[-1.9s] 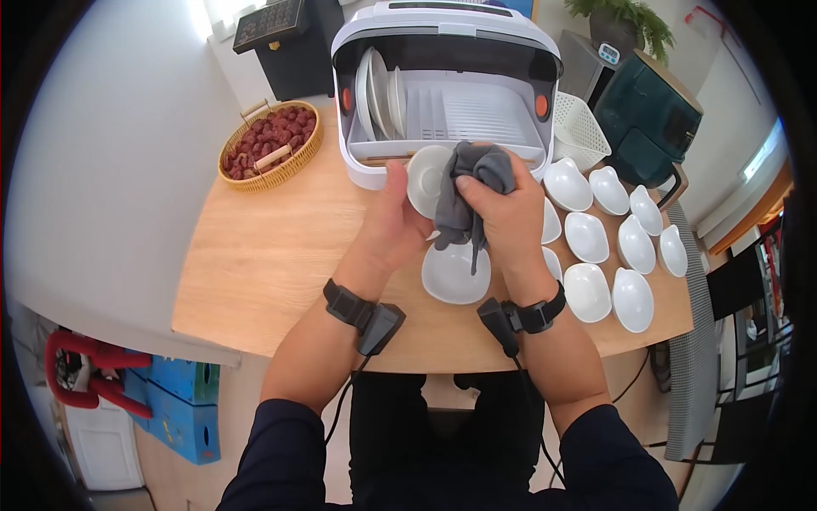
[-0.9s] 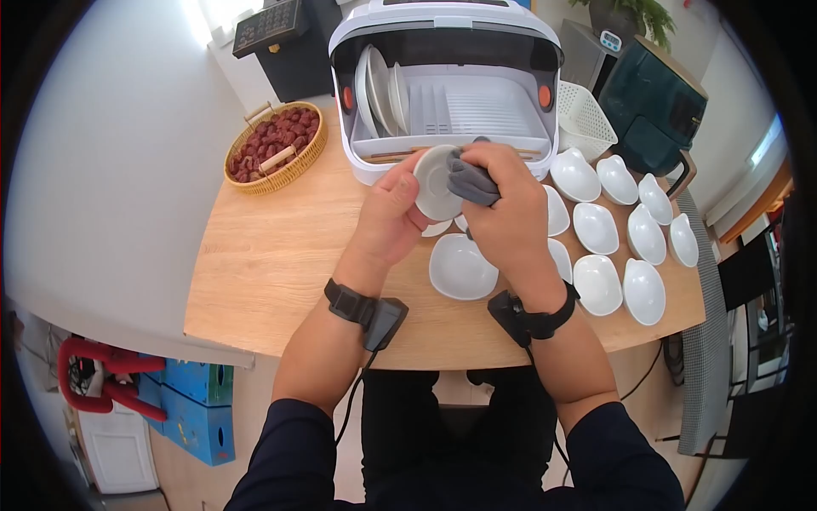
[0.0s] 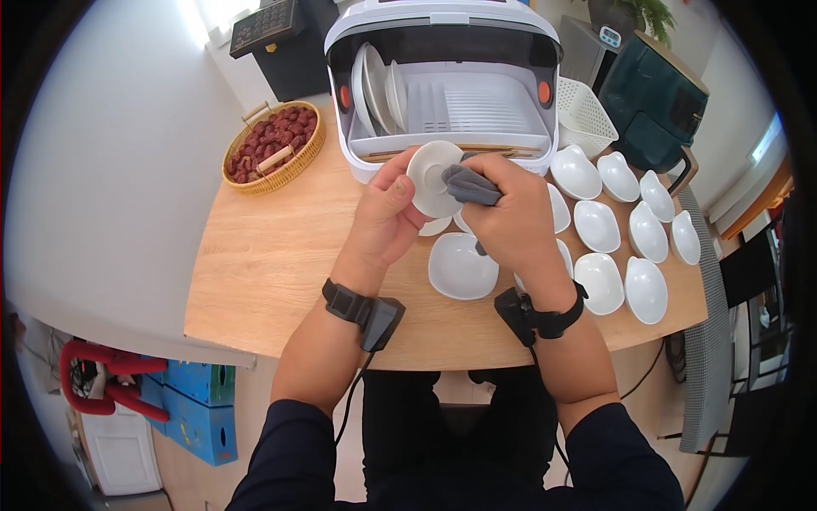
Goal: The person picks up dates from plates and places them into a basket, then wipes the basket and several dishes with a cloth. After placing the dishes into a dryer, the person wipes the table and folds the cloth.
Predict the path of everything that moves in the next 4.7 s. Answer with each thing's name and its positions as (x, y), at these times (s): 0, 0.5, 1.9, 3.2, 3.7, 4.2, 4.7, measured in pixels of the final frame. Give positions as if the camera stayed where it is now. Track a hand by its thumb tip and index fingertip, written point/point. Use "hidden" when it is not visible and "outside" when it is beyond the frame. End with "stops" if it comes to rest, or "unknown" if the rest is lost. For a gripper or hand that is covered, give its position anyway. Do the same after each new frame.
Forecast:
gray cloth: (471, 187) (482, 188) (426, 220) (447, 210) (445, 231) (454, 206) (449, 200)
small round white saucer: (435, 179) (431, 176) (396, 192) (418, 197) (388, 170) (419, 167) (418, 177)
left hand: (401, 174)/(437, 148) (397, 165)/(433, 145) (422, 169)/(435, 173) (398, 157)/(423, 145) (351, 150)/(374, 150) (385, 152)/(416, 145) (377, 154)/(423, 148)
right hand: (467, 205)/(459, 177) (468, 213)/(455, 181) (425, 232)/(416, 197) (443, 185)/(440, 168) (436, 210)/(422, 201) (436, 191)/(443, 177) (439, 207)/(440, 181)

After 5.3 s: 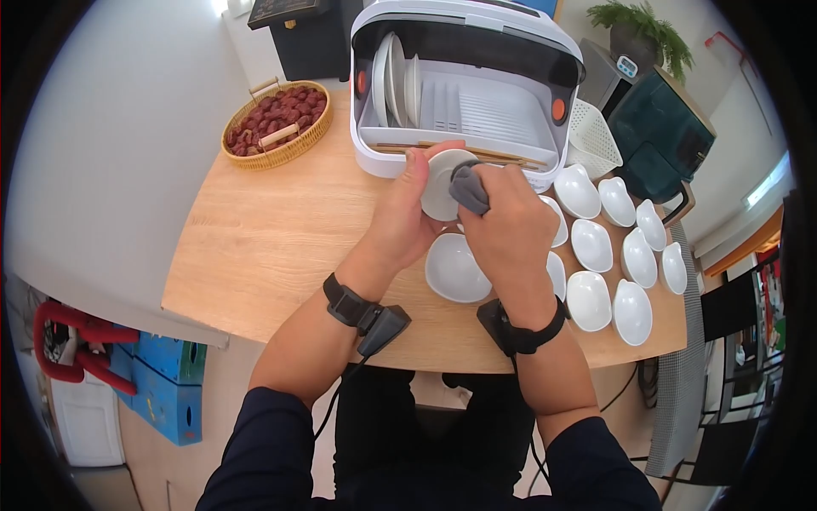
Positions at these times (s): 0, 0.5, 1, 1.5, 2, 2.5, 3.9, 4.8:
gray cloth: (468, 189) (472, 204) (469, 189) (453, 121) (459, 121) (503, 199) (487, 205) (502, 191)
small round white saucer: (446, 184) (425, 163) (436, 154) (427, 92) (428, 106) stops
small round white saucer: (432, 216) (432, 216) (432, 216) (432, 216) (432, 216) (414, 192) (451, 176) (468, 201)
left hand: (409, 144)/(463, 144) (376, 137)/(426, 127) (381, 132)/(428, 139) (376, 149)/(380, 152) (404, 178)/(398, 182) (396, 179)/(388, 183) (421, 164)/(456, 152) (457, 201)/(480, 171)
right hand: (471, 201)/(477, 179) (474, 210)/(472, 194) (455, 187)/(462, 179) (428, 88)/(434, 95) (438, 92)/(444, 98) (497, 168)/(492, 158) (479, 200)/(492, 175) (487, 186)/(495, 168)

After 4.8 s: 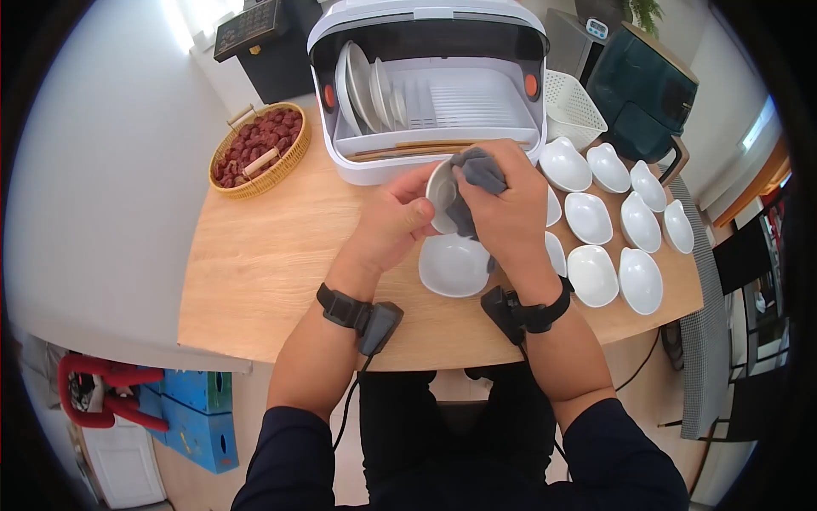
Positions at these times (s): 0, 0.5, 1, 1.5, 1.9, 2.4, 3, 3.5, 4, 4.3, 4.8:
gray cloth: (476, 181) (479, 194) (446, 206) (455, 206) (446, 235) (454, 220) (445, 207) (453, 197) (456, 189) (426, 223) (426, 223)
small round white saucer: (444, 197) (420, 176) (402, 190) (420, 206) (418, 205) (419, 206) (401, 177) (416, 186) (429, 196) (433, 182) (407, 176)
left hand: (428, 201)/(454, 164) (382, 151)/(423, 148) (413, 174)/(435, 162) (434, 178)/(444, 153) (405, 163)/(426, 148) (407, 165)/(427, 166) (372, 152)/(382, 151) (366, 151)/(432, 148) (388, 156)/(445, 149) (386, 156)/(443, 152) (359, 149)/(418, 146)
right hand: (461, 179)/(465, 159) (465, 168)/(465, 160) (423, 193)/(435, 172) (445, 166)/(445, 167) (434, 176)/(424, 187) (439, 173)/(434, 173) (418, 199)/(425, 193) (437, 184)/(448, 169) (453, 185)/(457, 167) (427, 225)/(422, 206) (434, 222)/(423, 204)

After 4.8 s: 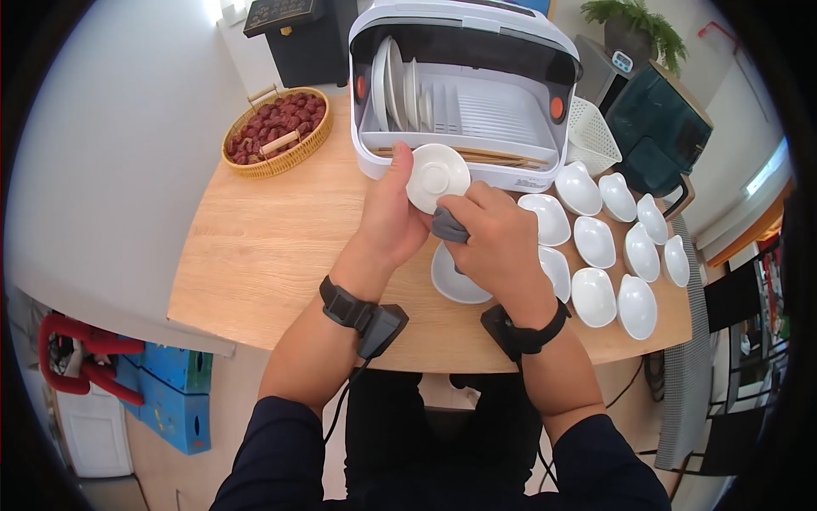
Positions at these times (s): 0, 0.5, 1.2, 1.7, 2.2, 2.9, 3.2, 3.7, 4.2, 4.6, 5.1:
gray cloth: (449, 226) (466, 210) (457, 122) (498, 138) (534, 214) (477, 215) (469, 212) (493, 226) (456, 264) (464, 254) (470, 237)
small round white saucer: (437, 178) (437, 168) (439, 128) (440, 112) stops
squarish white bowl: (458, 276) (458, 276) (458, 276) (458, 276) (464, 259) (446, 205) (450, 223) (452, 219) (454, 209) (469, 207) (471, 214)
left hand: (394, 143)/(451, 150) (399, 138)/(449, 158) (393, 157)/(404, 159) (440, 187)/(438, 195) (452, 238)/(446, 238) (434, 171)/(446, 167) (444, 173)/(466, 167) (433, 180)/(469, 165) (436, 187)/(470, 161) (422, 174)/(484, 173) (430, 173)/(489, 176)
right hand: (456, 227)/(450, 207) (458, 205)/(460, 185) (446, 95)/(452, 95) (490, 97)/(491, 95) (537, 175)/(533, 164) (472, 230)/(478, 190) (474, 211)/(476, 177) (481, 234)/(483, 202) (461, 262)/(452, 235) (460, 249)/(454, 222) (472, 235)/(467, 210)

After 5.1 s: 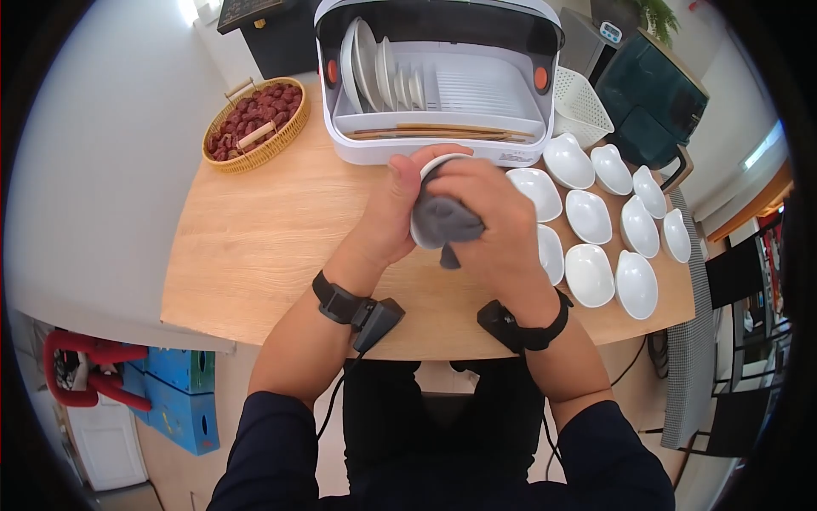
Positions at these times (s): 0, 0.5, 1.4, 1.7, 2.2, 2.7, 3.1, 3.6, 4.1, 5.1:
gray cloth: (444, 217) (434, 229) (477, 193) (415, 222) (440, 241) (472, 202) (457, 245) (473, 221) (477, 225) (487, 89)
squarish white bowl: (437, 192) (427, 181) (416, 208) (403, 177) (408, 182) (435, 199) (414, 173) (412, 156) (428, 153) (454, 65)
left hand: (393, 150)/(465, 150) (405, 158)/(440, 135) (448, 174)/(470, 160) (425, 165)/(452, 155) (385, 139)/(401, 130) (431, 152)/(433, 145) (389, 133)/(393, 131) (375, 129)/(381, 136) (390, 128)/(414, 124) (390, 140)/(405, 140)
right hand: (448, 214)/(439, 188) (440, 228)/(431, 209) (452, 188)/(468, 150) (419, 231)/(411, 188) (437, 180)/(413, 187) (470, 172)/(451, 157) (471, 156)/(422, 179) (466, 171)/(456, 194) (464, 173)/(459, 184) (475, 66)/(467, 73)

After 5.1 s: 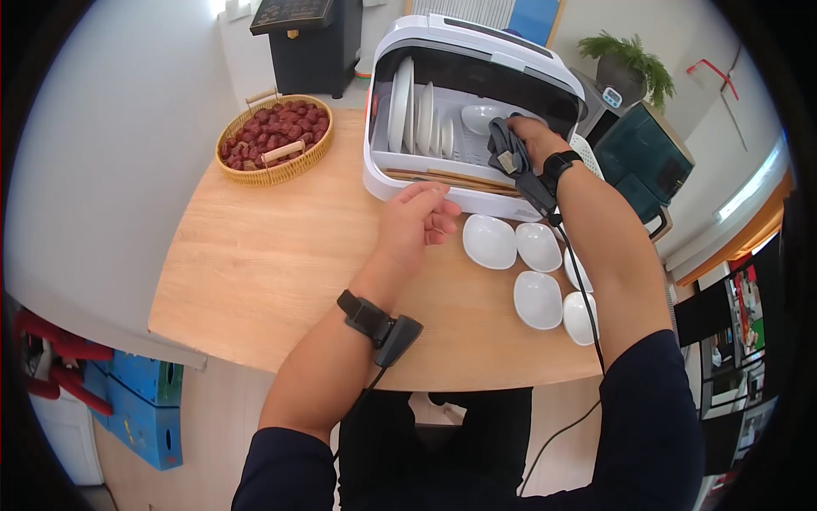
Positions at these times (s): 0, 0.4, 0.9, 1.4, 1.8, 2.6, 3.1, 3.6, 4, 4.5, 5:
gray cloth: (508, 147) (502, 144) (567, 220) (541, 235) (522, 244) (493, 279) (510, 266) (517, 268) (514, 257) (477, 247) (508, 262)
squarish white bowl: (483, 120) (475, 125) (496, 132) stops
squarish white bowl: (490, 241) (490, 241) (501, 244) (508, 221) (509, 229) (510, 229) (503, 228) (489, 211) (483, 232) (469, 213) (504, 247)
left hand: (439, 188)/(446, 188) (445, 195)/(448, 197) (479, 238)/(468, 242) (468, 217)/(466, 212) (447, 186)/(485, 191) (448, 177)/(483, 181) (443, 177)/(479, 177) (437, 176)/(457, 166) (472, 198)/(477, 197) (470, 212)/(484, 198) (483, 210)/(474, 195)
right hand: (500, 124)/(493, 130) (495, 122)/(489, 126) (577, 175)/(554, 177) (542, 215)/(552, 206) (522, 220)/(526, 208) (496, 281)/(489, 264) (500, 272)/(495, 245) (504, 268)/(499, 250) (500, 269)/(512, 221) (454, 298)/(458, 236) (542, 213)/(492, 198)

